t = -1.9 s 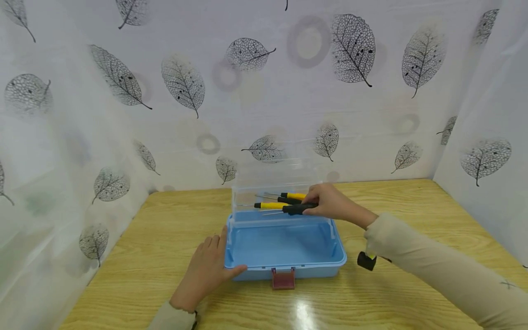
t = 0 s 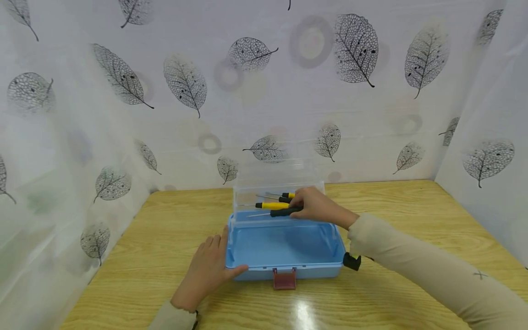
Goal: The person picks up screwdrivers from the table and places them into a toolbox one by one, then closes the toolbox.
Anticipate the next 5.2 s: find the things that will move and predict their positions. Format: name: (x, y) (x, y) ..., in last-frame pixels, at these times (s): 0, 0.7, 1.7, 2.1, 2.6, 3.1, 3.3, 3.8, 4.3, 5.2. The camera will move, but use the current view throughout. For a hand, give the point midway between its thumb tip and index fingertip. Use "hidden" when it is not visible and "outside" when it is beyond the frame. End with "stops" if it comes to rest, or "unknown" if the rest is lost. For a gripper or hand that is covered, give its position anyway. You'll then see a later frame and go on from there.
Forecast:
right hand: (288, 215) (286, 215) (291, 216) (292, 215) (290, 216) (290, 216) (290, 216) (291, 216) (292, 215) (303, 204)

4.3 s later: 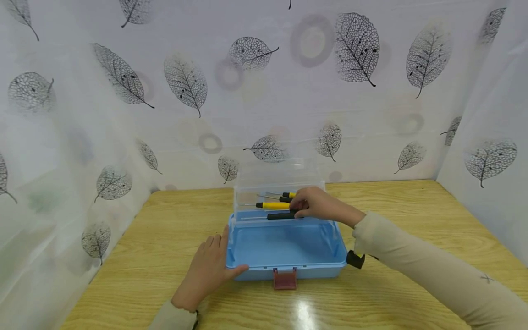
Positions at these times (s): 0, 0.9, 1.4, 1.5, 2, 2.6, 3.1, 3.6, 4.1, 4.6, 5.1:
right hand: (292, 215) (304, 204) (321, 200) (325, 198) (343, 195) (366, 199) (380, 208) (391, 224) (396, 235) (403, 246) (406, 252)

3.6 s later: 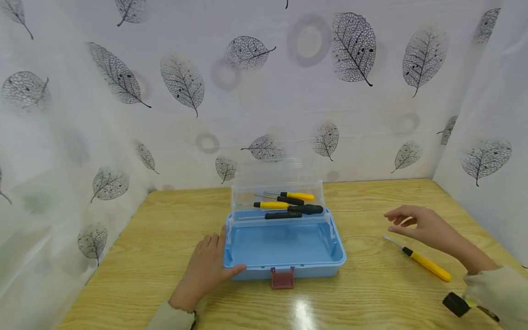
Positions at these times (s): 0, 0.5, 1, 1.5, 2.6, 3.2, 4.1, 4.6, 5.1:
right hand: (387, 223) (393, 234) (399, 244) (403, 251) (403, 254) (407, 254) (412, 257) (415, 260) (417, 259)

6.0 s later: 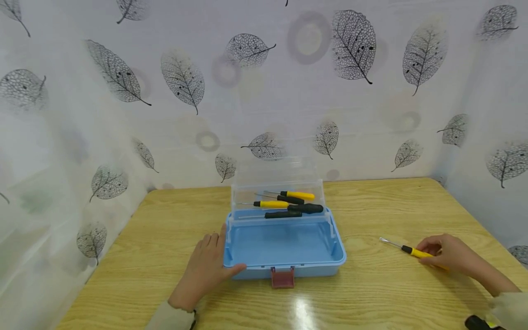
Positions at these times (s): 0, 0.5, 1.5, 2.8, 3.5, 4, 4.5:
yellow-handled flathead screwdriver: (417, 253) (415, 251) (412, 245) (402, 226) (398, 219) (395, 214) (393, 211)
right hand: (419, 259) (420, 258) (416, 250) (407, 232) (401, 225) (400, 219) (397, 215)

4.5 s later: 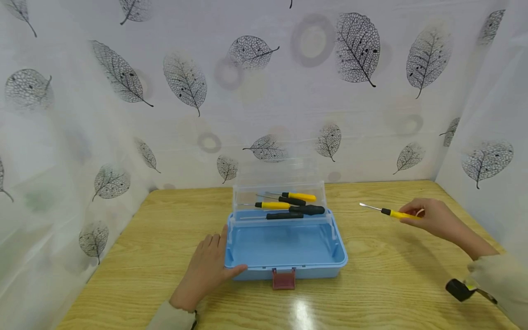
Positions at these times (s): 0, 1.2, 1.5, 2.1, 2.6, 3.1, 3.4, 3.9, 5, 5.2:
yellow-handled flathead screwdriver: (397, 214) (382, 204) (375, 203) (358, 199) (347, 197) (333, 196) (324, 197) (314, 195) (288, 199) (286, 200)
right hand: (401, 218) (386, 208) (379, 207) (362, 204) (349, 201) (335, 200) (326, 200) (315, 198) (289, 203) (286, 203)

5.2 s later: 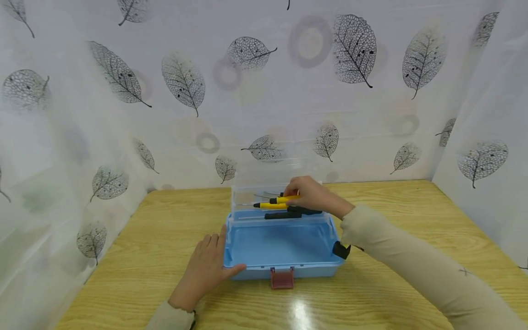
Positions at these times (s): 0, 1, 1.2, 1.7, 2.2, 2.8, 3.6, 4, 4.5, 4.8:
yellow-handled flathead screwdriver: (284, 200) (271, 205) (268, 206) (267, 208) stops
right hand: (284, 203) (271, 207) (269, 208) (267, 210) (266, 211) (268, 211) (271, 211) (274, 208) (282, 207) (293, 200)

